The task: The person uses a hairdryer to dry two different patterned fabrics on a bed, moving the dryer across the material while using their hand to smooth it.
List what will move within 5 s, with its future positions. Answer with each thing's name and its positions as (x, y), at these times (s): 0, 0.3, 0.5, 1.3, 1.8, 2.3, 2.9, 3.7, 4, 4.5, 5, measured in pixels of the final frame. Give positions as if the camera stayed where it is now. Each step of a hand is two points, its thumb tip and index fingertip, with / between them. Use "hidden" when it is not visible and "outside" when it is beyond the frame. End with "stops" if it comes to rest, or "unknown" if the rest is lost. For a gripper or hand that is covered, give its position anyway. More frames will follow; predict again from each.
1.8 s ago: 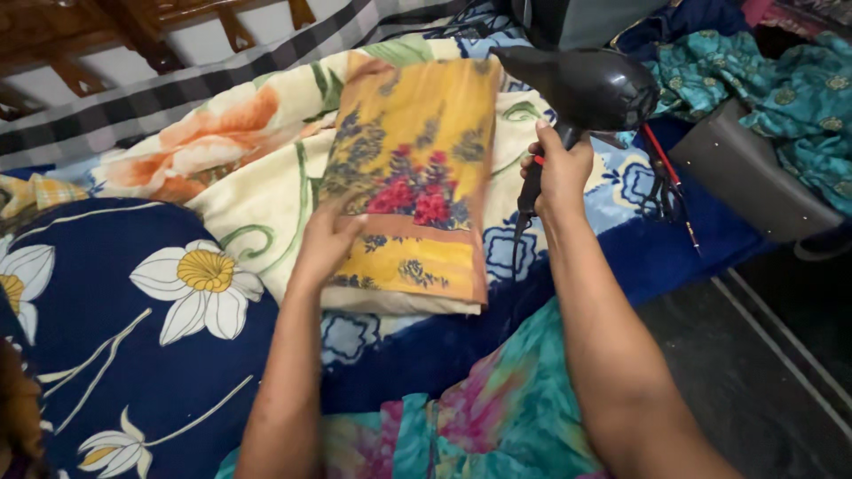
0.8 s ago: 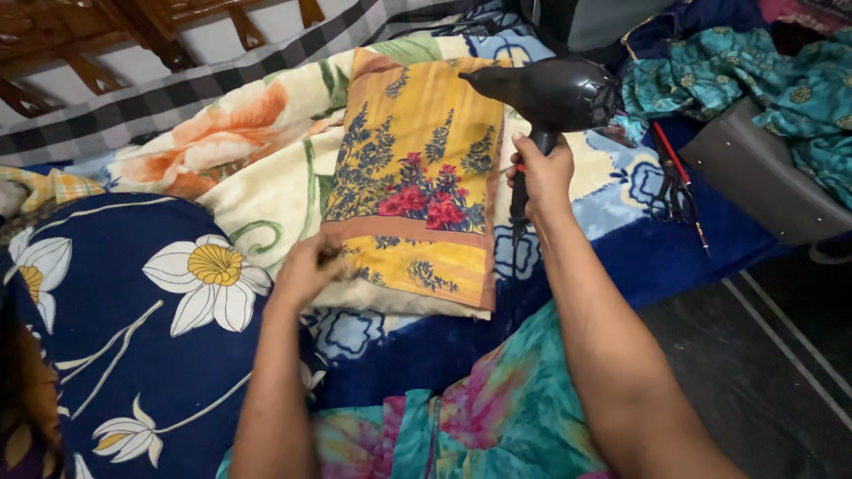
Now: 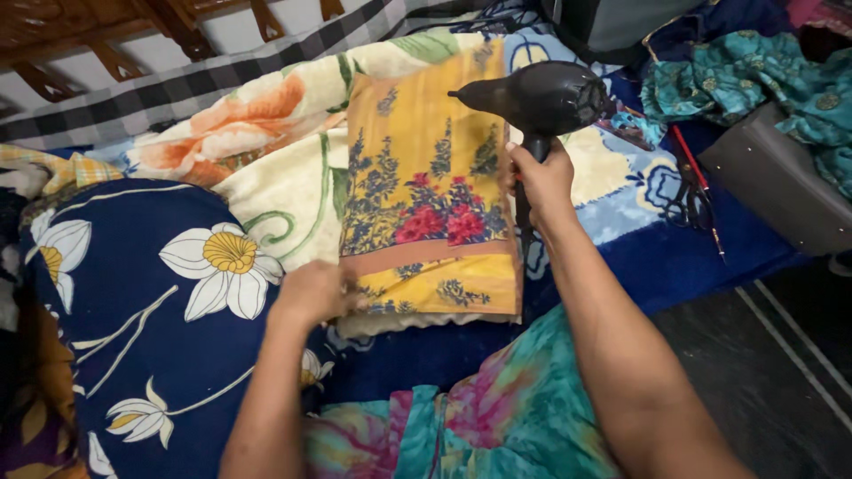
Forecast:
black hair dryer: (537, 100) (531, 100) (530, 102) (532, 101) (489, 122) (442, 172) (401, 169) (435, 169) (458, 144) (434, 173) (416, 151)
left hand: (359, 309)/(350, 295) (462, 294)/(469, 267) (497, 291)/(500, 269) (483, 280)/(489, 269) (466, 273)/(461, 231) (482, 291)/(477, 243) (481, 287)/(472, 245) (481, 290)/(475, 243) (480, 289)/(476, 243) (405, 264)/(382, 230) (401, 266)/(379, 234)
right hand: (510, 144)/(524, 143) (504, 149)/(519, 146) (504, 150)/(521, 146) (508, 150)/(521, 144) (481, 163)/(493, 156) (460, 221)/(477, 188) (419, 216)/(438, 184) (449, 216)/(468, 181) (458, 181)/(484, 156) (437, 214)/(458, 187) (411, 194)/(430, 174)

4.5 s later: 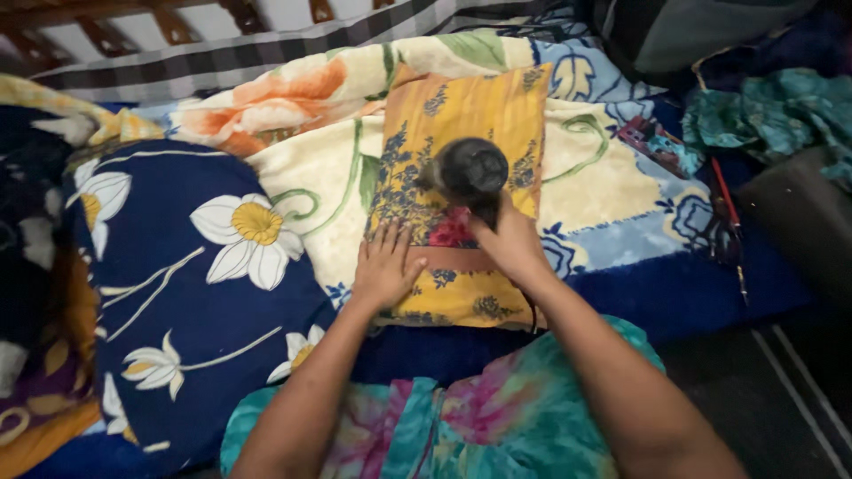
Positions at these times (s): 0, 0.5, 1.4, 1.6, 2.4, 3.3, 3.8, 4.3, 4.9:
black hair dryer: (467, 173) (450, 149) (414, 206) (444, 235) (506, 173) (515, 157) (540, 168) (579, 125) (583, 132)
left hand: (425, 260)/(407, 223) (421, 261)/(403, 227) (383, 284)/(371, 272) (359, 296)/(353, 280) (398, 236)/(399, 213) (465, 272)/(467, 238) stops
right hand: (466, 214)/(489, 190) (440, 191)/(462, 174) (434, 256)/(448, 228) (472, 280)/(478, 252) (515, 229)/(532, 207) (508, 198)/(534, 187) (539, 210)/(558, 203) (556, 163)/(568, 170) (557, 162)/(570, 175)

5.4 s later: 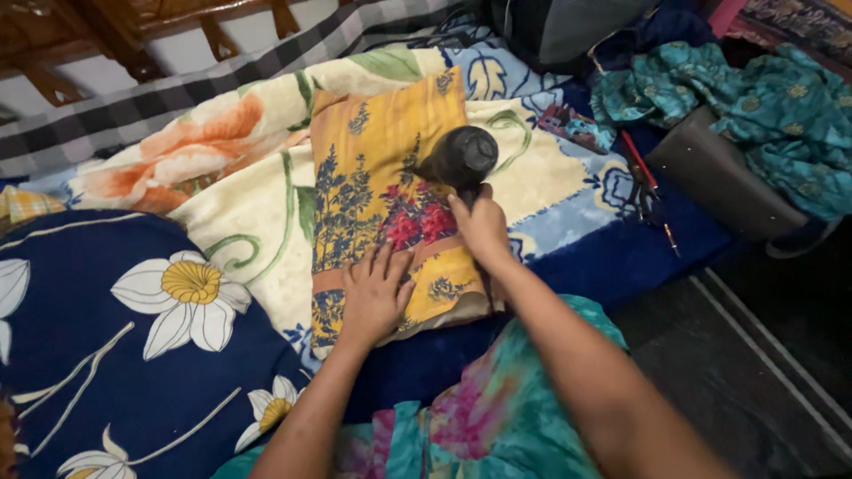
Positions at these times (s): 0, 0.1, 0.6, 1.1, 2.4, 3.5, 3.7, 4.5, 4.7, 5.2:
black hair dryer: (461, 160) (456, 159) (417, 186) (423, 154) (410, 194) (458, 166) (452, 153) (494, 157) (486, 159) (477, 158)
left hand: (413, 283)/(407, 250) (412, 283)/(406, 249) (412, 281)/(405, 249) (410, 282)/(399, 248) (406, 278)/(392, 249) (407, 277)/(396, 249) (405, 278)/(395, 250) (414, 283)/(400, 249) (443, 306)/(427, 257) (437, 310)/(439, 292)
right hand: (451, 198)/(477, 195) (447, 196)/(472, 193) (420, 221)/(439, 204) (425, 197)/(446, 173) (428, 239)/(450, 215) (454, 203)/(485, 198) (448, 194)/(479, 186) (489, 190)/(505, 203) (481, 195)/(502, 197) (469, 207)/(500, 196)

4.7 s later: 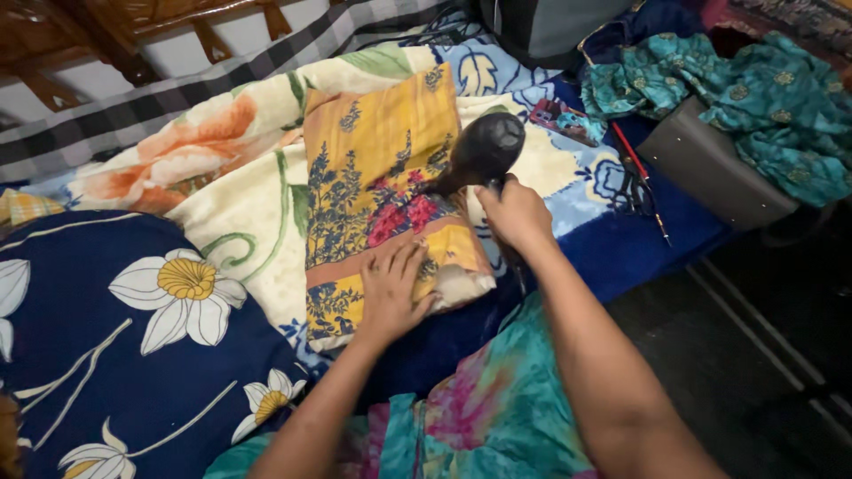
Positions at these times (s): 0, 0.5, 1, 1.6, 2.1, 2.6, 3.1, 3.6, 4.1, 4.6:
black hair dryer: (483, 152) (474, 150) (401, 196) (386, 208) (397, 215) (423, 162) (483, 121) (482, 113) (503, 115) (478, 112)
yellow floral pillow: (389, 205) (389, 205) (389, 205) (389, 205) (389, 205) (389, 205) (389, 205) (389, 205) (390, 206) (401, 234)
left hand: (441, 298)/(425, 250) (435, 302)/(437, 285) (380, 259)/(334, 237) (392, 266)/(330, 229) (393, 265)/(330, 231) (389, 265)/(340, 230) (422, 299)/(405, 250) (415, 271)/(409, 251) (403, 263)/(398, 259) (448, 290)/(443, 305)
right hand: (478, 188)/(500, 190) (465, 199)/(497, 188) (410, 236)/(439, 196) (396, 246)/(419, 217) (425, 257)/(438, 225) (414, 207)/(432, 183) (462, 165)/(491, 155) (457, 168)/(474, 153) (479, 157)/(491, 155) (459, 165)/(480, 150)

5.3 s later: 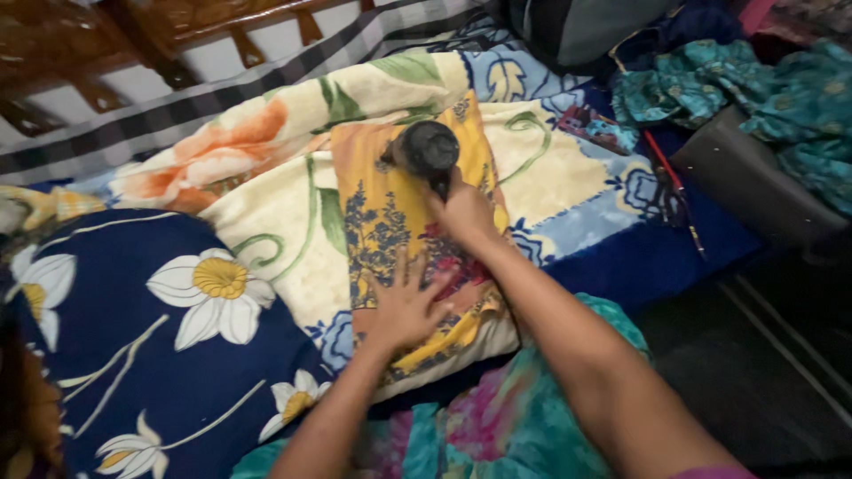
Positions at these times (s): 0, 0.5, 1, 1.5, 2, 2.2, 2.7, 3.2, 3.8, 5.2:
black hair dryer: (425, 152) (456, 157) (495, 138) (457, 170) (434, 132) (437, 150) (300, 220) (271, 207) (326, 206) (347, 175)
left hand: (450, 306)/(449, 271) (450, 306)/(450, 269) (448, 308)/(449, 269) (448, 308)/(447, 270) (453, 312)/(451, 271) (453, 310)/(452, 270) (342, 235)/(346, 232) (299, 228)/(298, 238) (350, 223)/(338, 224) (371, 192)/(360, 194)
right hand: (427, 192)/(450, 177) (462, 200)/(490, 183) (481, 167)/(495, 176) (473, 226)/(493, 180) (442, 187)/(468, 164) (430, 191)/(451, 170) (396, 285)/(373, 253) (398, 258)/(400, 250) (413, 278)/(415, 277) (392, 285)/(386, 235)

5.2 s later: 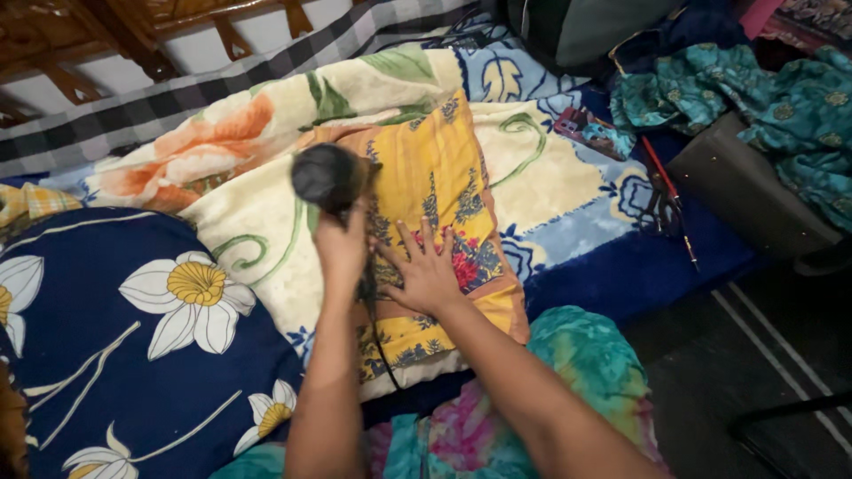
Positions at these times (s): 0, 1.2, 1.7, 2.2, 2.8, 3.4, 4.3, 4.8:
black hair dryer: (332, 178) (361, 138) (348, 158) (444, 202) (466, 155) (461, 118) (506, 105) (499, 136)
left hand: (356, 197)/(346, 198) (382, 162)/(367, 162) (373, 183)/(364, 185) (421, 246)/(414, 227) (396, 232)/(381, 204) (390, 232)/(379, 209) stops
right hand: (379, 292)/(373, 240) (387, 286)/(390, 249) (393, 261)/(392, 223) (408, 248)/(411, 237) (449, 207)/(475, 185) (454, 164)/(476, 150) (496, 143)/(516, 143) (479, 167)/(505, 163)

